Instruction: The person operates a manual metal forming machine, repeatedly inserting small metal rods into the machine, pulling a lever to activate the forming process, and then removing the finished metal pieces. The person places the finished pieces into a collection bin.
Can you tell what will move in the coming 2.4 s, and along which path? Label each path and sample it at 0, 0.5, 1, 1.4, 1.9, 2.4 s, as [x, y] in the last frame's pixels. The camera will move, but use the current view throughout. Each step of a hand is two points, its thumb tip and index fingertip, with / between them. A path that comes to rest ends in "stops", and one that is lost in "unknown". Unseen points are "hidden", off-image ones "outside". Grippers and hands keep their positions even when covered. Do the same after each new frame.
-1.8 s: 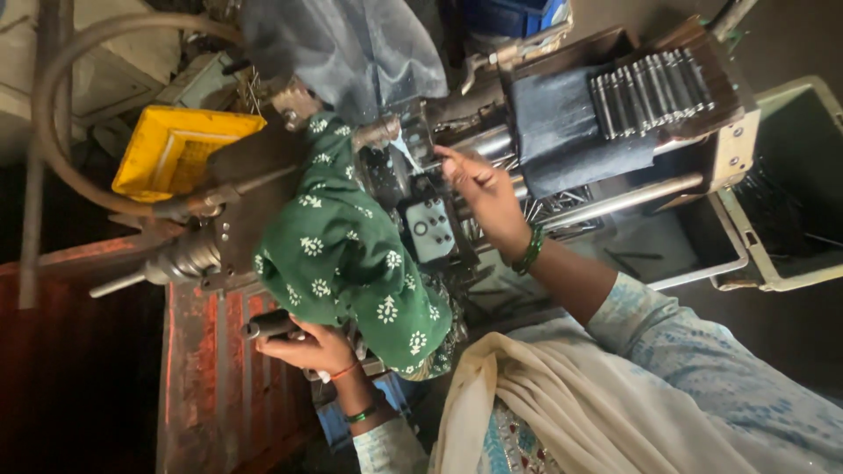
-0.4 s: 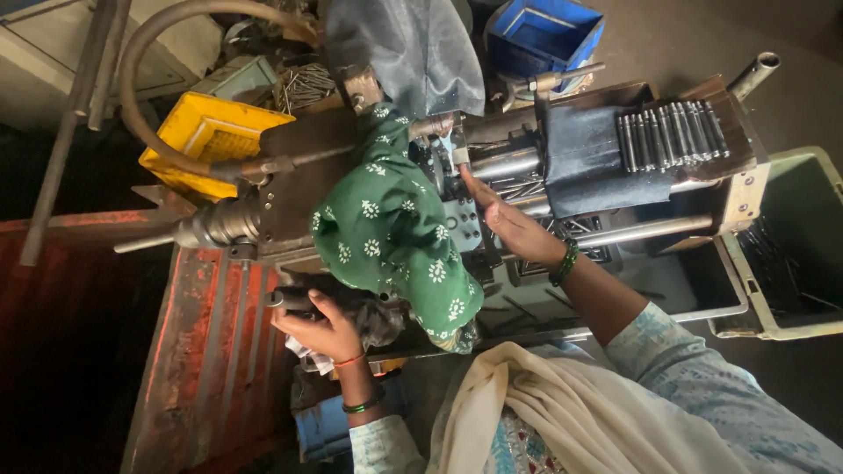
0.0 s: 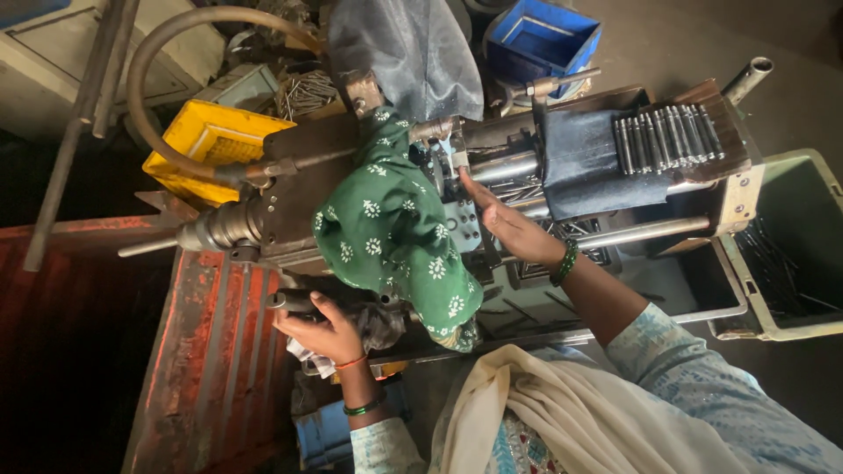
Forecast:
black machine lever handle: [295, 302] [293, 298] [295, 299] [295, 302] [295, 302] [277, 302]

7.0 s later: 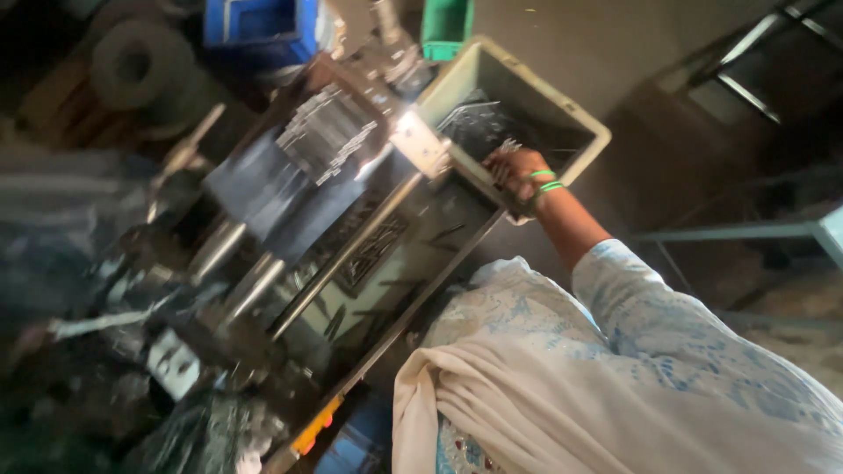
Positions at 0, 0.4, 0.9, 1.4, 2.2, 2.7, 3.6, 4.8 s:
bunch of metal rods: [504, 158] [396, 58] [292, 169] [260, 197] [246, 213] stops
left hand: [152, 420]/[106, 461] outside outside outside [167, 469]/outside outside outside [171, 472]/outside
right hand: [491, 144]/[485, 154] [395, 50]/[394, 43] [287, 151]/[279, 107] [263, 178]/[255, 165] [172, 295]/[185, 285] [170, 302]/[173, 290] [191, 296]/[196, 288] [177, 291]/[193, 283]

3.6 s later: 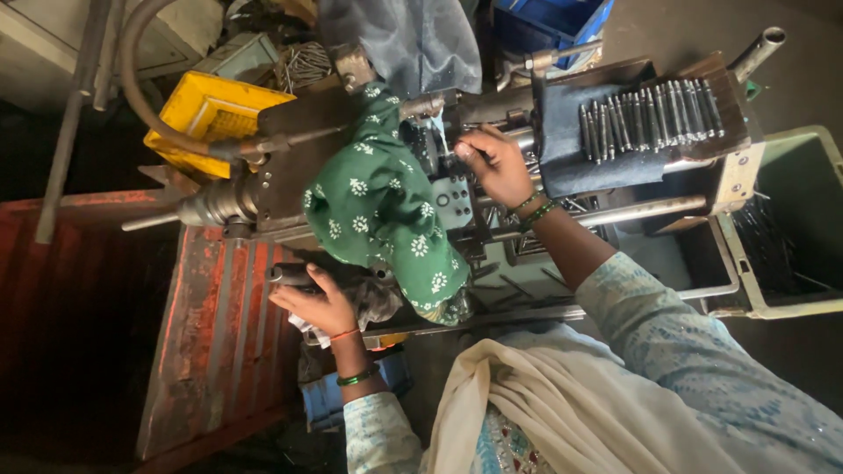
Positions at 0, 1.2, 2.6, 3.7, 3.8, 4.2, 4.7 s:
left hand: [312, 265]/[278, 269] [311, 267]/[283, 274] [310, 267]/[291, 276] [311, 271]/[269, 280] stops
right hand: [457, 150]/[460, 147] [454, 138]/[460, 142] [478, 137]/[467, 135] [474, 180]/[449, 150] stops

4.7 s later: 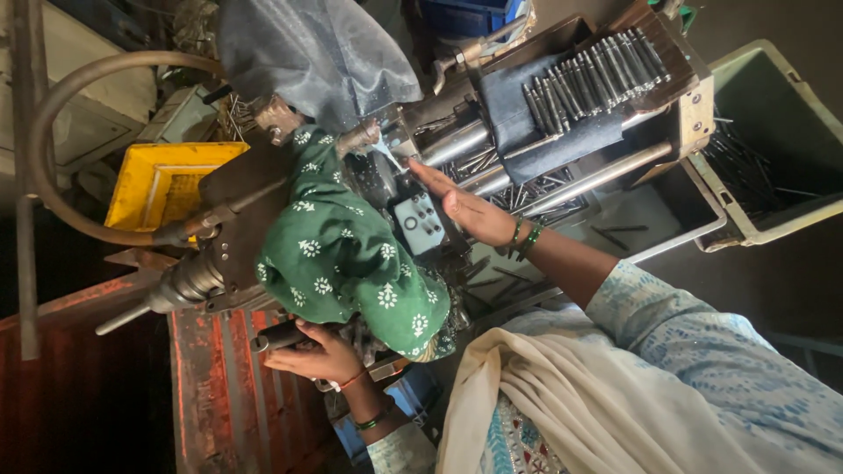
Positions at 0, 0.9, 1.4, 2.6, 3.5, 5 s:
black machine lever handle: [278, 336] [279, 338] [281, 336] [266, 361] [260, 367] [266, 378]
small metal rod: hidden hidden hidden [548, 140] [566, 154] [569, 161]
left hand: [300, 319]/[259, 343] [298, 322]/[262, 339] [303, 322]/[259, 341] [302, 338]/[258, 364] [312, 326]/[261, 358] [314, 324]/[265, 360]
right hand: [448, 198]/[416, 167] [451, 198]/[416, 168] [450, 199]/[416, 170] [562, 138]/[545, 125] [573, 152]/[565, 142] [570, 163]/[566, 132]

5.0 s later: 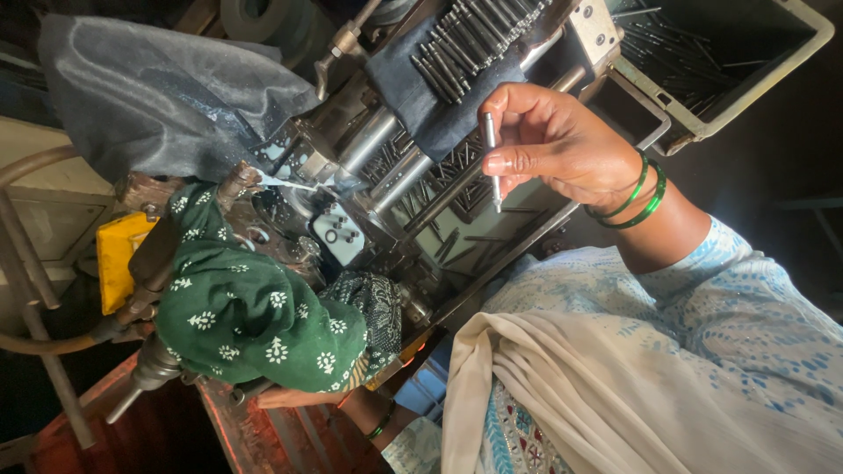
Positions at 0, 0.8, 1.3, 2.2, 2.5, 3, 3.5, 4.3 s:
black machine lever handle: [250, 390] [252, 378] [250, 331] [245, 341] [242, 341] [243, 340] [255, 329] [257, 330]
small metal rod: [493, 161] [490, 161] [514, 157] [500, 154] [492, 161] [486, 163] hidden hidden
small metal rod: hidden hidden hidden hidden hidden [452, 55] [472, 51] [464, 67]
left hand: [290, 332]/[250, 370] [282, 341]/[251, 373] [272, 315]/[244, 329] [273, 323]/[251, 338] [267, 323]/[250, 336] [265, 321]/[251, 332] [272, 312]/[243, 341] [275, 316]/[253, 326]
right hand: [494, 163]/[484, 125] [501, 161]/[488, 122] [527, 155]/[517, 126] [511, 148]/[496, 125] [501, 155]/[487, 132] [488, 176]/[483, 150] [471, 80]/[465, 35] [466, 90]/[464, 43]

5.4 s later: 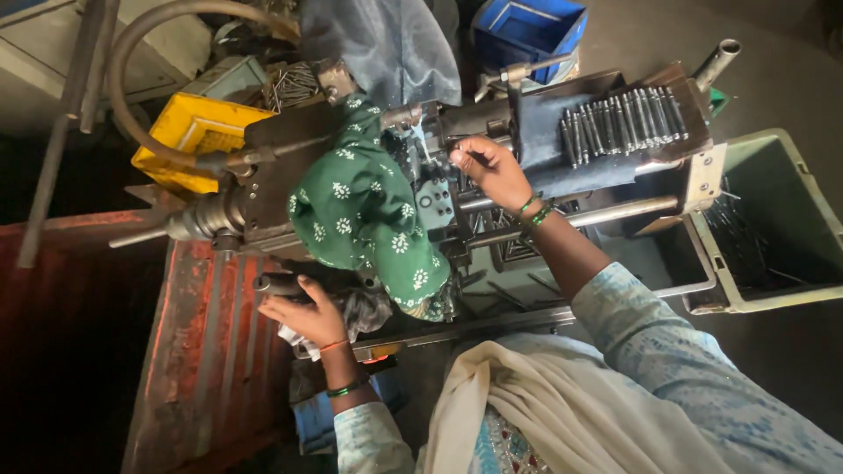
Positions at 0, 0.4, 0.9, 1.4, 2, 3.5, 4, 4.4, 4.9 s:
small metal rod: [450, 158] [449, 159] [432, 161] [429, 160] [426, 158] [430, 157] hidden hidden hidden
right hand: [455, 158]/[456, 164] [454, 161]/[454, 160] [439, 158]/[440, 160] [433, 156]/[439, 157] [431, 152]/[440, 162] [450, 160]/[431, 146] [456, 166]/[432, 146] [460, 173]/[436, 148] [457, 182]/[430, 156]

